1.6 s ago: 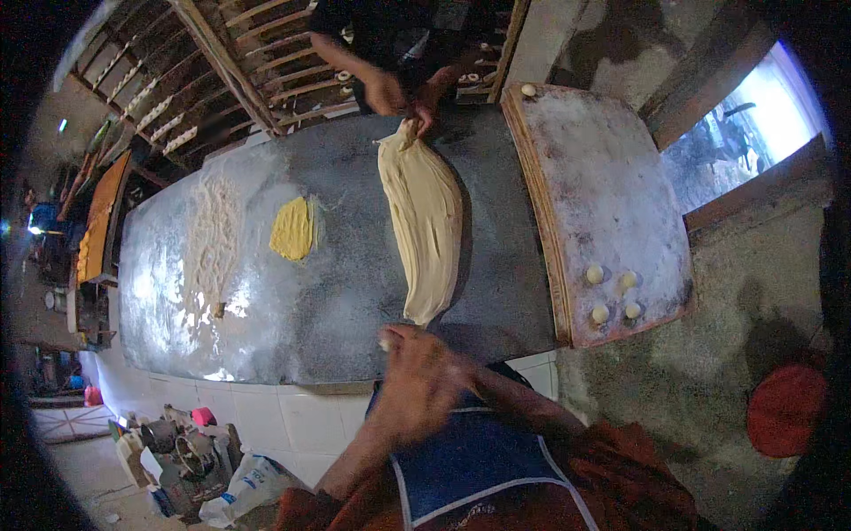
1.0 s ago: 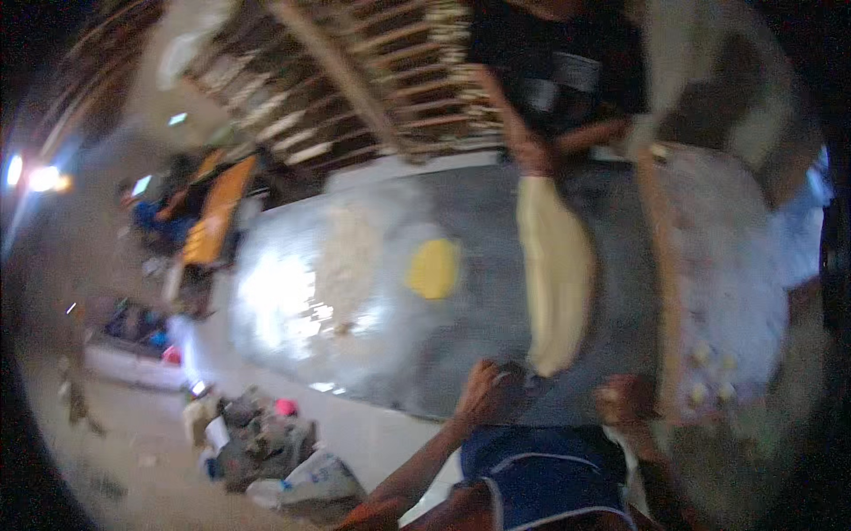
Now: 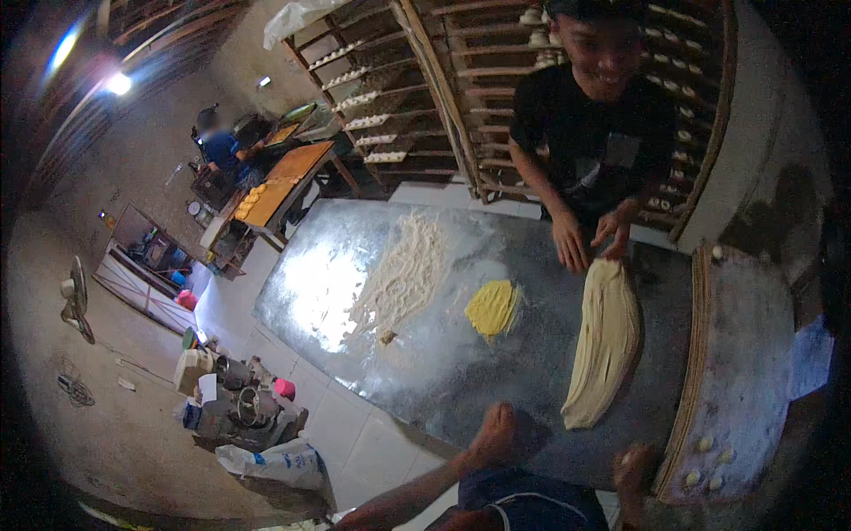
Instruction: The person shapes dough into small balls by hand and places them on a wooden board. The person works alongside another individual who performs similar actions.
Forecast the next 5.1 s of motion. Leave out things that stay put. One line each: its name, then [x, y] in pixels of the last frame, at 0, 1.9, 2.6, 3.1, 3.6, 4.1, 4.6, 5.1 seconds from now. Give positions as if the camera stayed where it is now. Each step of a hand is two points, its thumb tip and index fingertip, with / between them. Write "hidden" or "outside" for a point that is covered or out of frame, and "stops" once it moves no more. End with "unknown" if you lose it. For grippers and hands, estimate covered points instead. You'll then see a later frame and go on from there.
left hand: [526, 428]/[522, 420] [564, 451]/[561, 452] [561, 458]/[554, 458] [477, 418]/[473, 397] [510, 399]/[506, 389] [510, 415]/[504, 410] [494, 411]/[488, 404] [697, 425]/[725, 411]
right hand: [615, 450]/[624, 446] [579, 422]/[565, 430] [534, 416]/[528, 421] [607, 442]/[630, 422] [595, 423]/[609, 419] [602, 442]/[616, 438] [610, 435]/[622, 431] [641, 477]/[659, 459]

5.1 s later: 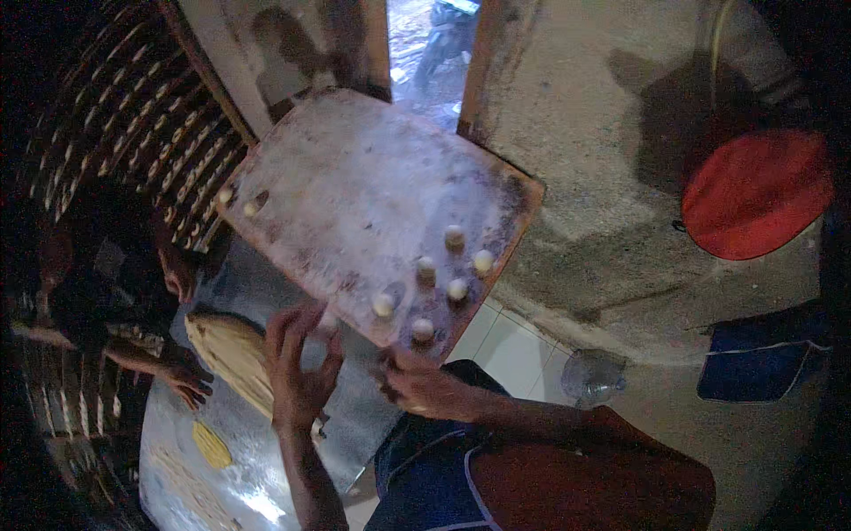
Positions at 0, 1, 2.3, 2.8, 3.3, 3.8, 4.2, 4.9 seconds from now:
small dough ball: [327, 323] [470, 213] stops
left hand: [333, 340]/[323, 308] [302, 435]/[285, 423] [319, 393]/[307, 386] [310, 389]/[295, 382] [313, 385]/[297, 376] [306, 394]/[289, 384] [319, 486]/[306, 473] [481, 178]/[480, 140]
right hand: [396, 387]/[382, 364] [372, 429]/[361, 413] [312, 427]/[305, 416] [338, 420]/[332, 407] [333, 399]/[329, 387] [346, 416]/[342, 404] [358, 411]/[350, 401] [513, 192]/[556, 159]

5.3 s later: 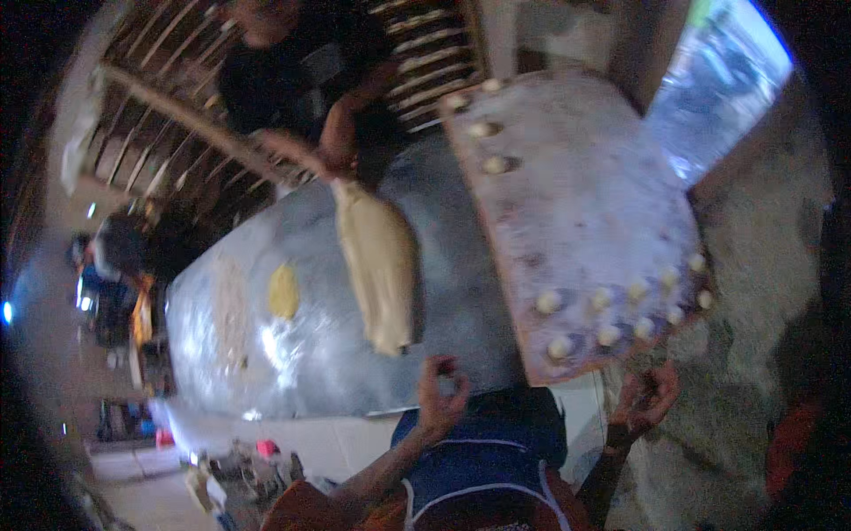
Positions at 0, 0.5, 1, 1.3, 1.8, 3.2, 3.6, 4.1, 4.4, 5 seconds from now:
small dough ball: hidden hidden hidden hidden hidden hidden hidden [372, 336] [515, 213] [519, 212]
small dough ball: hidden hidden [408, 409] [347, 386] hidden [486, 354] [497, 331] [516, 292] [529, 261] [531, 259]
left hand: [459, 377]/[442, 358] [405, 388]/[405, 379] [419, 351]/[432, 351] [415, 421]/[421, 404] [393, 363]/[394, 338] [354, 375]/[348, 374] [335, 377]/[333, 377] [385, 334]/[386, 314] [512, 222]/[511, 171] [391, 394]/[396, 393]
right hand: [621, 378]/[650, 369] [405, 347]/[405, 357] [400, 423]/[393, 412] [352, 385]/[349, 378] [428, 383]/[423, 369] [463, 346]/[474, 343] [462, 348]/[470, 342] [472, 366]/[473, 352] [504, 277]/[534, 249] [416, 345]/[410, 325]

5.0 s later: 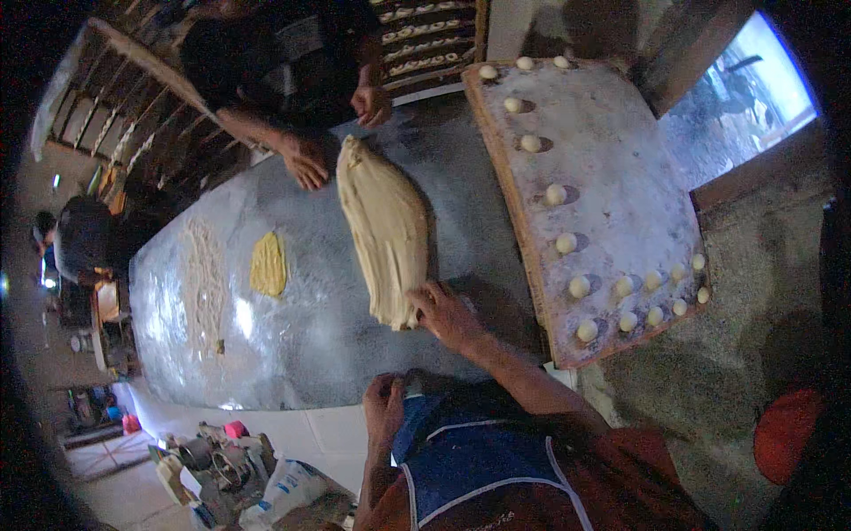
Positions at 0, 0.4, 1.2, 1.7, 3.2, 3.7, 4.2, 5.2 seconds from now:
small dough ball: hidden hidden hidden hidden [364, 373] [355, 372] [349, 374] [338, 379]
left hand: [395, 377]/[398, 375] [421, 352]/[442, 360] [419, 371]/[417, 361] [354, 339]/[338, 329] [364, 376]/[358, 366] [371, 372]/[367, 365] [380, 353]/[371, 349] [344, 375]/[345, 365]
right hand: [423, 323]/[419, 301] [424, 326]/[423, 329] [354, 345]/[359, 342] [449, 323]/[457, 306] [381, 385]/[376, 356] [387, 371]/[383, 353] [443, 345]/[449, 331] [475, 322]/[480, 317]

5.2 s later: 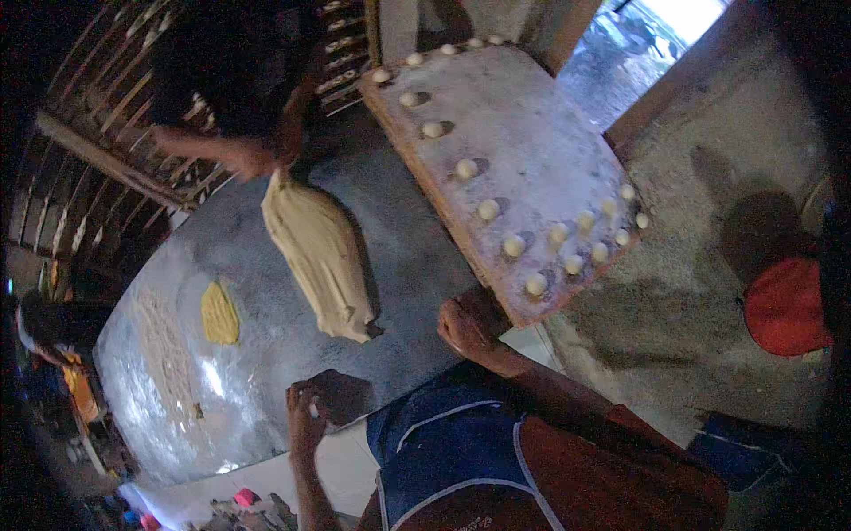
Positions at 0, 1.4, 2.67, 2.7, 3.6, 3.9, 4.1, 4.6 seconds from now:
small dough ball: [315, 409] [516, 157] stops
left hand: [319, 402]/[317, 392] [350, 350]/[341, 335] [344, 410]/[337, 405] [331, 399]/[322, 394] [330, 359]/[322, 361] [322, 360]/[313, 363] [319, 383]/[314, 383] [352, 347]/[357, 334]
right hand: [427, 313]/[430, 307] [350, 329]/[352, 331] [426, 347]/[424, 331] [421, 334]/[421, 319] [392, 327]/[402, 313] [403, 319]/[411, 309] [427, 330]/[432, 319] [430, 341]/[424, 322]

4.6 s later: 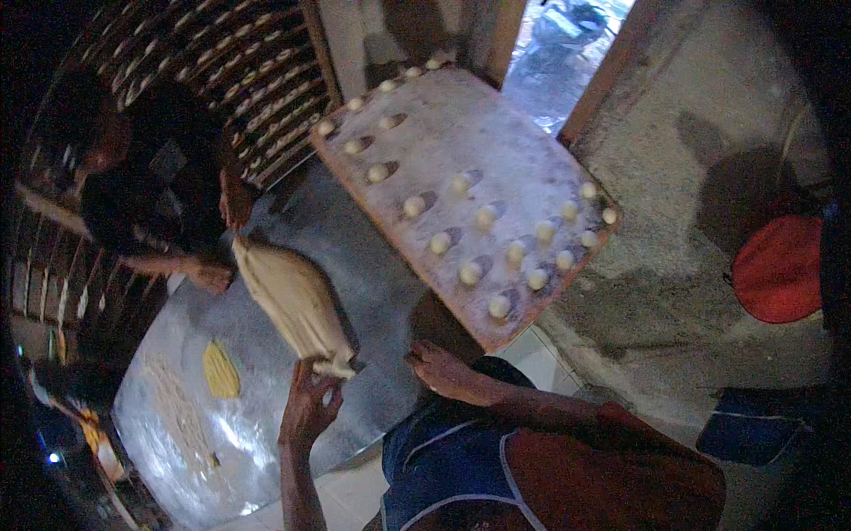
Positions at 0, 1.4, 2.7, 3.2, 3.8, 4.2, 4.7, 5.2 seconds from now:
small dough ball: [323, 368] [494, 166] stops
small dough ball: hidden hidden hidden hidden hidden hidden [394, 258] [521, 147]
small dough ball: hidden hidden hidden [383, 373] hidden hidden hidden [545, 170]
left hand: [336, 391]/[338, 379] [354, 401]/[363, 395] [311, 395]/[301, 393] [327, 401]/[316, 399] [312, 409]/[306, 410] [320, 426]/[311, 423] [384, 285]/[388, 256] [487, 180]/[487, 134]
right hand: [414, 372]/[404, 356] [365, 391]/[367, 388] [377, 335]/[375, 316] [375, 357]/[381, 345] [379, 341]/[380, 327] [391, 357]/[398, 353] [423, 339]/[422, 318] [546, 199]/[589, 160]

